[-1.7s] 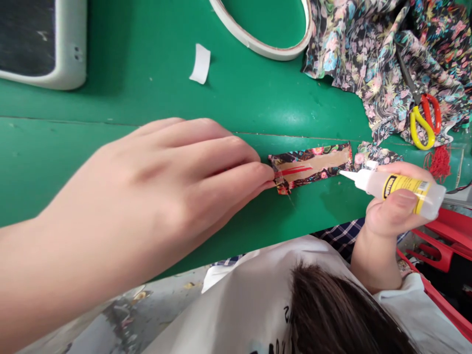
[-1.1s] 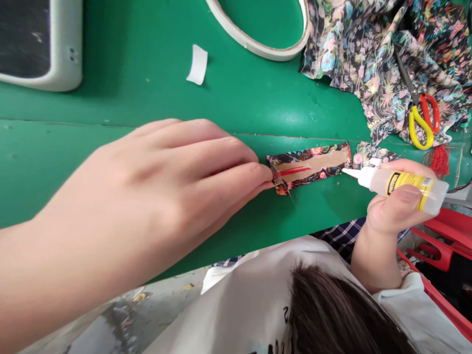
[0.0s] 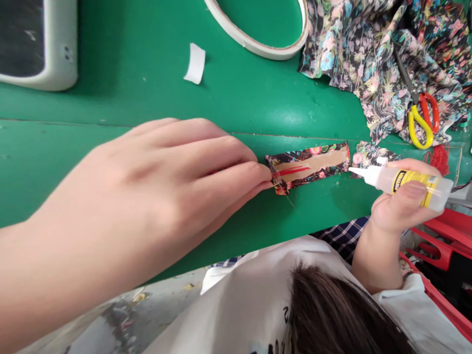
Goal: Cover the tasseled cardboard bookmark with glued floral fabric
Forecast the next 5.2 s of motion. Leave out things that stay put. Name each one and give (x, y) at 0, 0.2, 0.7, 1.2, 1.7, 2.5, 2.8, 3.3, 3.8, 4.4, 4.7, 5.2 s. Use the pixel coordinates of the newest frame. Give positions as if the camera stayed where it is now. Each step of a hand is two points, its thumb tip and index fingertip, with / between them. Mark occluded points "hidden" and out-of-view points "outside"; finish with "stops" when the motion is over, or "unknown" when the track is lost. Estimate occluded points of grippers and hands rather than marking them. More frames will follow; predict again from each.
small glue bottle with yellow label: (410, 185) (404, 188) (408, 175) (407, 165) (405, 157) (407, 165) (410, 178) (409, 182) (393, 164) (388, 171) (404, 159) (355, 157)
left hand: (259, 192)/(257, 186) (257, 190)/(256, 186) (260, 187)/(257, 184) (265, 188)/(257, 187) (261, 187)/(256, 183) (266, 186)/(254, 185) (269, 187)/(257, 185) (267, 187)/(256, 184) stops
right hand: (411, 185)/(391, 165) (403, 190)/(383, 169) (409, 174)/(391, 157) (405, 160)/(389, 150) (402, 150)/(385, 142) (402, 160)/(389, 146) (406, 175)/(389, 161) (403, 180)/(387, 163) (382, 162)/(366, 151) (372, 169)/(363, 153) (396, 152)/(380, 145) unknown

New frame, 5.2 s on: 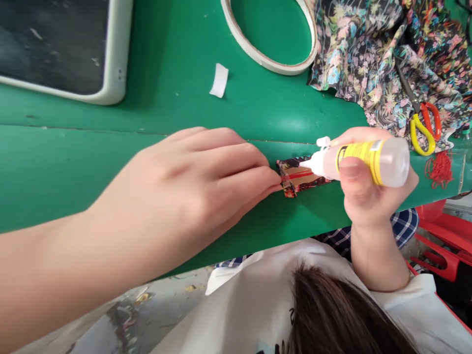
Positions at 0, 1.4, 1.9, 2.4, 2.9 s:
small glue bottle with yellow label: (359, 162) (346, 165) (339, 165) (356, 163) (370, 161)
cardboard bookmark with red tassel: (310, 175) (300, 179) (299, 179) (308, 175) (312, 173)
right hand: (347, 157)/(333, 158) (315, 168)/(321, 151) (308, 161)/(311, 157) (330, 160)/(329, 150) (319, 161)/(344, 143)

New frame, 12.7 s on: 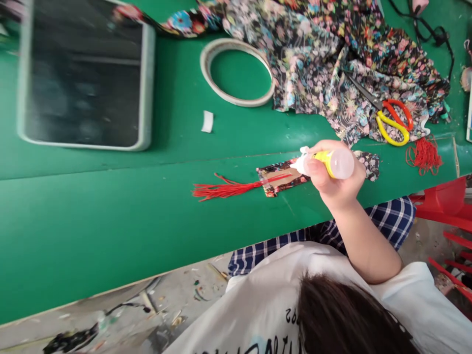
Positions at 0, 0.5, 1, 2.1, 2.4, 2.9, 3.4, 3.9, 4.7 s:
small glue bottle with yellow label: (326, 163) (324, 164) (299, 157) (341, 150) (353, 148) (346, 149) (322, 152) (300, 159) (353, 148)
cardboard bookmark with red tassel: (288, 176) (278, 180) (276, 180) (287, 175) (288, 174) (287, 174) (284, 176) (278, 181) (287, 173)
right hand: (305, 161)/(307, 158) (307, 159)/(309, 157) (268, 153)/(279, 155) (327, 142)/(326, 145) (343, 138)/(340, 144) (332, 142)/(332, 144) (301, 147)/(309, 149) (255, 149)/(280, 158) (344, 140)/(339, 146)

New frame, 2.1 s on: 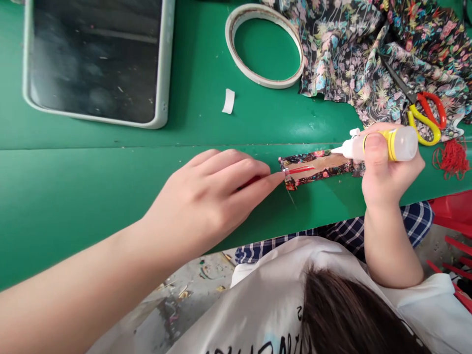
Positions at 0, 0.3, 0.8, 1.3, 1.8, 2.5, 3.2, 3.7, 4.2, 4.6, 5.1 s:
small glue bottle with yellow label: (381, 146) (396, 143) (388, 143) hidden hidden (391, 146) (334, 155) (402, 154) (441, 159) (420, 153) (433, 148)
cardboard bookmark with red tassel: (316, 168) (317, 167) (317, 167) (314, 169) (306, 174) (316, 166) (317, 168) (318, 169) (326, 169) stops
right hand: (371, 134)/(359, 139) (386, 131)/(373, 138) (375, 134)/(366, 138) (345, 138)/(341, 141) (303, 134)/(313, 148) (390, 134)/(373, 141) (294, 149)/(306, 146) (390, 140)/(376, 142) (408, 142)/(384, 134) (377, 131)/(369, 136) (448, 113)/(386, 128)

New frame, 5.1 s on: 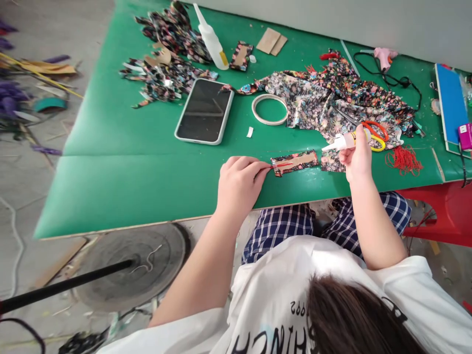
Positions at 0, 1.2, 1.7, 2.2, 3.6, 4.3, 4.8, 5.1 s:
small glue bottle with yellow label: (348, 141) (332, 132) (327, 129) (348, 130) (389, 154) stops
small floral fabric piece: (333, 161) (333, 161) (333, 161) (333, 161) (336, 165) (320, 169) (308, 172) (301, 176)
left hand: (269, 166)/(271, 168) (270, 165)/(273, 166) (271, 165)/(272, 166) (271, 166)/(272, 166) (344, 153)/(340, 159) (309, 163)/(300, 160) (292, 168)/(285, 152) (290, 179)/(274, 148)
right hand: (361, 125)/(338, 140) (334, 116)/(331, 127) (313, 127)/(329, 131) (351, 135)/(352, 133) (337, 170)/(337, 161) (322, 157)/(325, 163) (325, 160)/(313, 164) (311, 171)/(309, 167)

